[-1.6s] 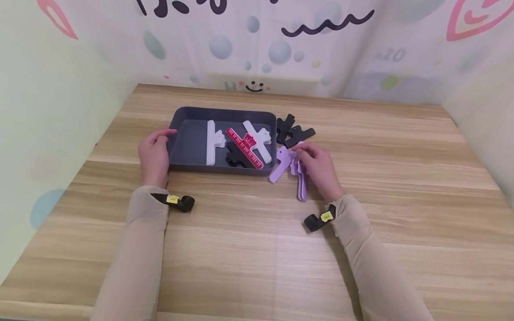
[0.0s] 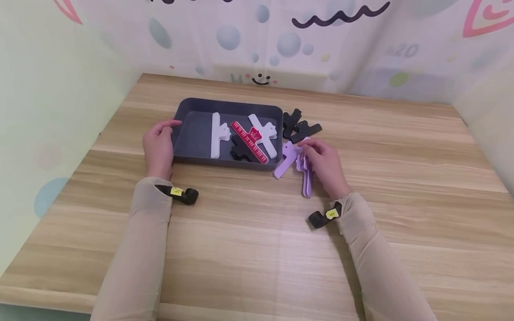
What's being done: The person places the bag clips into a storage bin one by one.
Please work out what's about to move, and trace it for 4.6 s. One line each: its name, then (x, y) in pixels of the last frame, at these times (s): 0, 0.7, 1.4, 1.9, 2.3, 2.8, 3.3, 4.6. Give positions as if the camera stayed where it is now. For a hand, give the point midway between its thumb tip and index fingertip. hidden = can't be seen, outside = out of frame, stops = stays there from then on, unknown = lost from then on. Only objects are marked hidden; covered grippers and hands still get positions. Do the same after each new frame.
light purple bag clip with piano-key pattern: (306, 173) (306, 174) (306, 173) (308, 173) (309, 172) (310, 163) (304, 153) (269, 132)
right hand: (301, 145) (300, 146) (300, 146) (302, 145) (307, 142) (311, 136) (312, 136) (279, 125)

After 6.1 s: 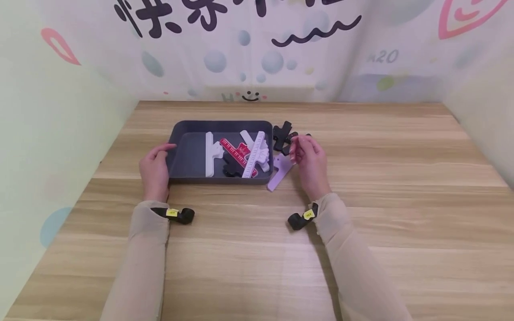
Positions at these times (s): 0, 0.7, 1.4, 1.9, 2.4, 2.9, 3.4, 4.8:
right hand: (295, 138) (308, 138) (305, 140) (299, 143) (292, 147) stops

